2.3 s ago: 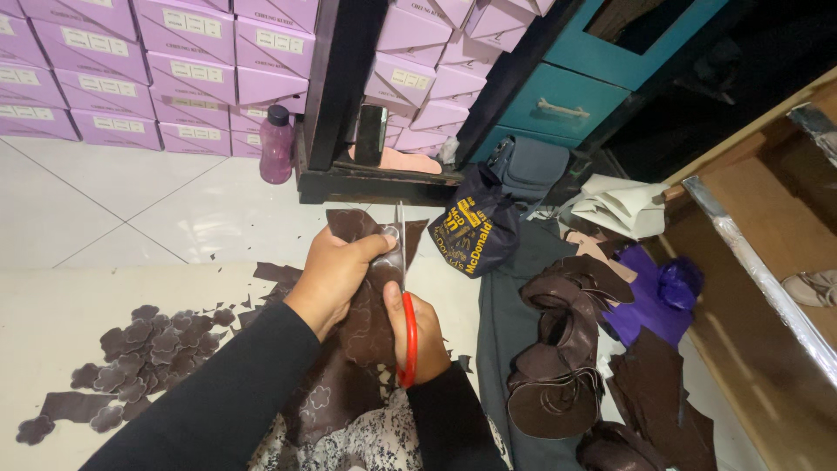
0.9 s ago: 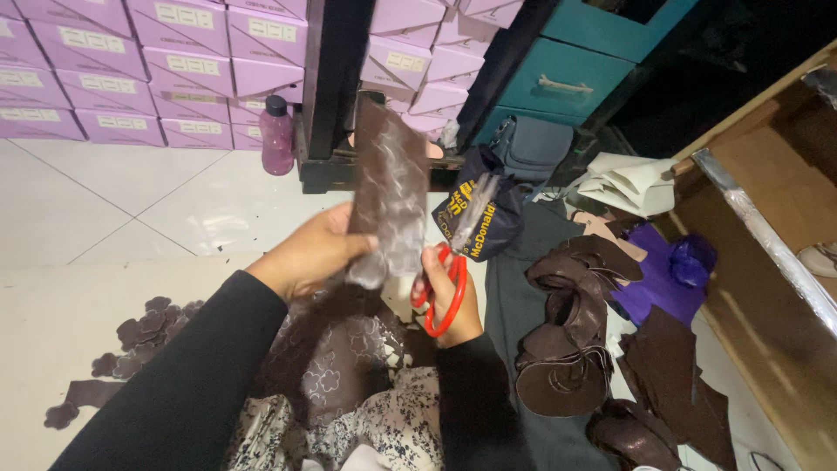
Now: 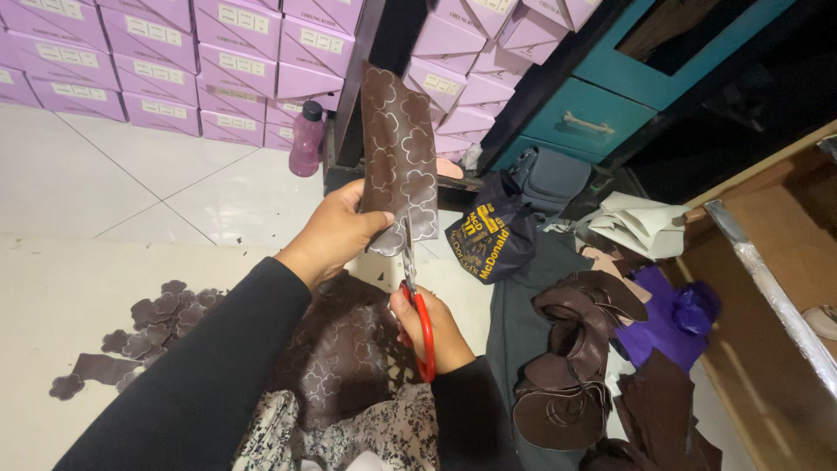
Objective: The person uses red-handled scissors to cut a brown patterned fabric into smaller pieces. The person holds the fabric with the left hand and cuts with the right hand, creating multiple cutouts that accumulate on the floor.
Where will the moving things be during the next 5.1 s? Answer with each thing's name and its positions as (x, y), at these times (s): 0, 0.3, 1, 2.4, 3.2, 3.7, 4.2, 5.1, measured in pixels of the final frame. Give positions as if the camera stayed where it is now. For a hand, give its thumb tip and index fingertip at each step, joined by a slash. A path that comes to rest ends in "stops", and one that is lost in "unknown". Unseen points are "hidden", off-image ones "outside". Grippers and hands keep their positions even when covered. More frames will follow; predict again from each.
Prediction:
brown flower-patterned fabric strip: (395, 164) (396, 162) (395, 160) (391, 147) (402, 157) (405, 162) (404, 169) (398, 186)
left hand: (393, 217)/(400, 197) (393, 218)/(399, 195) (393, 215)/(399, 192) (397, 220)/(399, 179) (400, 231)/(407, 198) (400, 239)/(409, 205) (399, 244)/(409, 206) (387, 249)/(395, 220)
right hand: (398, 294)/(396, 313) (396, 295)/(396, 312) (403, 288)/(405, 318) (411, 286)/(411, 318) (412, 290)/(413, 318) (409, 292)/(407, 317) (410, 297)/(401, 318) (402, 297)/(406, 325)

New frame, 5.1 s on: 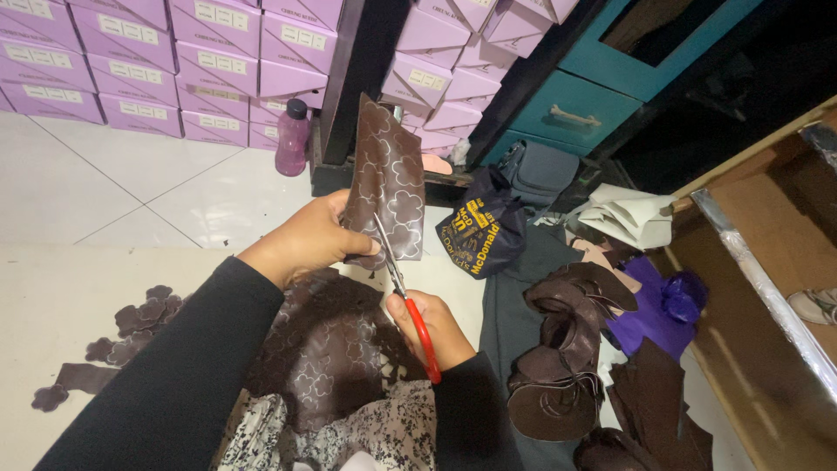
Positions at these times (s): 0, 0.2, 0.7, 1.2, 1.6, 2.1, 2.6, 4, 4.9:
brown flower-patterned fabric strip: (385, 183) (384, 186) (395, 177) (396, 177) (397, 185) (388, 189) (390, 189) (387, 207) (385, 211)
left hand: (375, 248)/(383, 218) (377, 236)/(386, 214) (389, 240)/(399, 209) (393, 243)/(402, 213) (394, 249)/(407, 216) (381, 225)/(390, 191) (386, 229)/(393, 194) (385, 231)/(392, 203) (380, 217)/(386, 196)
right hand: (392, 296)/(398, 324) (393, 296)/(396, 320) (401, 291)/(399, 316) (402, 290)/(398, 316) (398, 286)/(393, 316) (397, 289)/(398, 318) (401, 285)/(402, 321) (398, 293)/(395, 318) (394, 300)/(387, 310)

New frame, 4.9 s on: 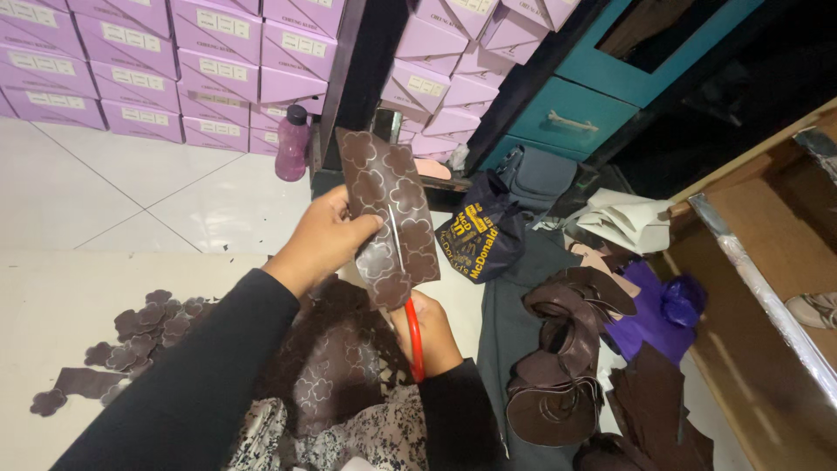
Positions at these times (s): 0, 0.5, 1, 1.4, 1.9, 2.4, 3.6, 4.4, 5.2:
red-handled scissors: (408, 301) (417, 320) (419, 322) (408, 295) (417, 307) (415, 297) (412, 292) (412, 294) (403, 294)
brown flower-patterned fabric strip: (383, 216) (392, 227) (392, 233) (384, 234) (389, 235) (388, 232) (389, 257) (391, 268) (375, 279)
left hand: (379, 221)/(385, 201) (392, 234)/(397, 210) (393, 240)/(399, 216) (386, 236)/(391, 216) (394, 235)/(398, 216) (388, 228)/(392, 208) (392, 238)/(397, 221) (391, 234)/(397, 216) (390, 238)/(394, 195)
right hand: (392, 304)/(386, 314) (400, 307)/(395, 310) (399, 297)/(389, 312) (404, 292)/(390, 314) (397, 292)/(390, 312) (396, 296)/(394, 318) (392, 300)/(378, 299) (391, 300)/(379, 302) (394, 293)/(385, 319)

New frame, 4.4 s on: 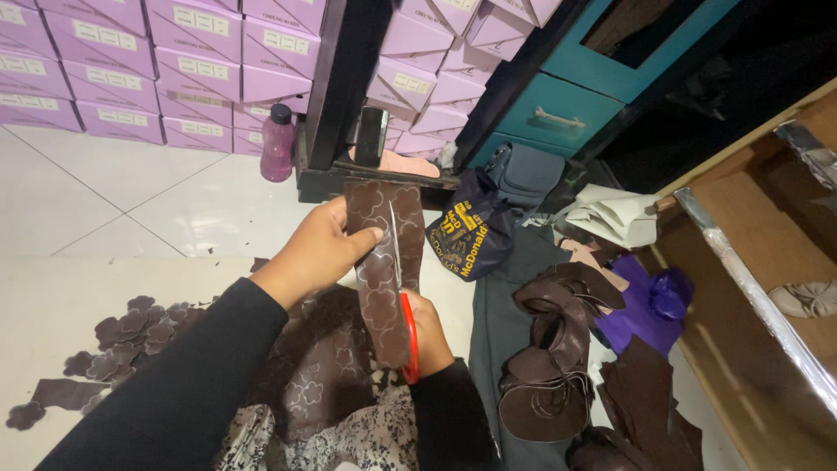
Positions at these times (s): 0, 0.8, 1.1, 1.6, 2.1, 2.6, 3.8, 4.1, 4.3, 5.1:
brown flower-patterned fabric strip: (379, 268) (363, 281) (368, 281) (367, 275) (367, 278) (366, 277) (368, 288) (374, 284) (371, 288) (368, 293)
left hand: (378, 234)/(384, 216) (377, 239)/(381, 195) (379, 236)/(381, 192) (376, 227)/(375, 193) (379, 233)/(378, 193) (380, 231)/(382, 199) (382, 234)/(382, 201) (379, 230)/(377, 224) (381, 240)/(378, 236) (378, 227)/(383, 236)
right hand: (380, 300)/(367, 303) (382, 294)/(374, 320) (386, 287)/(377, 315) (389, 287)/(383, 319) (387, 286)/(371, 312) (386, 289)/(381, 317) (389, 284)/(380, 315) (389, 282)/(367, 308) stops

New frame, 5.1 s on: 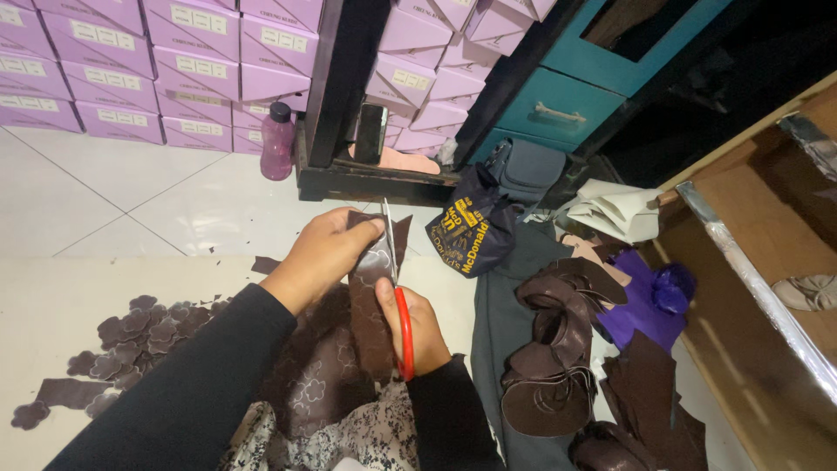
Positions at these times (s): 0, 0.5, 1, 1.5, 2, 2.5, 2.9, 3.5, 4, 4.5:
red-handled scissors: (396, 288) (397, 287) (398, 287) (412, 277) (437, 259) (442, 229) (436, 216) (416, 239) (407, 258) (434, 260)
brown flower-patterned fabric strip: (369, 290) (370, 294) (364, 295) (367, 262) (341, 209) (294, 206) (316, 205) (330, 263) (340, 309) (317, 323)
left hand: (378, 224)/(383, 233) (383, 231)/(379, 239) (380, 238)/(378, 243) (369, 247)/(378, 246) (314, 186)/(335, 193) (345, 217)/(366, 210) (315, 248)/(313, 291) (170, 414)/(177, 406) (288, 321)/(269, 247) (340, 286)/(347, 284)
right hand: (386, 283)/(362, 303) (384, 279)/(363, 305) (397, 277)/(386, 315) (370, 290)/(370, 283) (399, 274)/(395, 257) (398, 235)/(397, 225) (397, 229)/(400, 222) (389, 259)/(396, 249) (379, 288)/(385, 280) (397, 276)/(391, 292)

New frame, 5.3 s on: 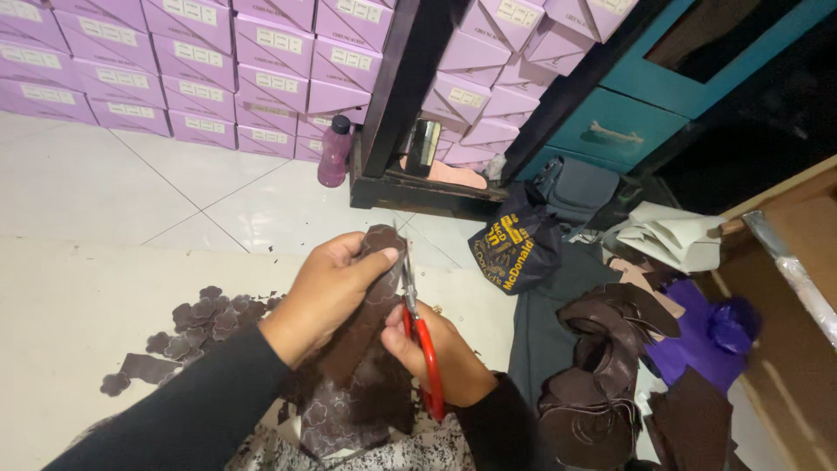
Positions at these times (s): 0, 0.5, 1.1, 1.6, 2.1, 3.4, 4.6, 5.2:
red-handled scissors: (413, 317) (417, 300) (416, 302) (423, 304) (433, 308) stops
brown flower-patterned fabric strip: (365, 311) (375, 300) (383, 298) (381, 301) (384, 305) (367, 310) (344, 318) (359, 320)
left hand: (390, 251)/(399, 254) (397, 239)/(403, 249) (394, 239)/(401, 247) (401, 239)/(408, 247) (409, 247)/(415, 261) (410, 253)/(408, 272) (403, 265)/(408, 272) (410, 258)/(415, 264)
right hand: (389, 333)/(394, 329) (408, 306)/(400, 319) (404, 297)/(390, 324) (411, 305)/(406, 329) (418, 303)/(418, 333) (421, 316)/(417, 332) (423, 326)/(428, 342) (428, 317)/(419, 331)

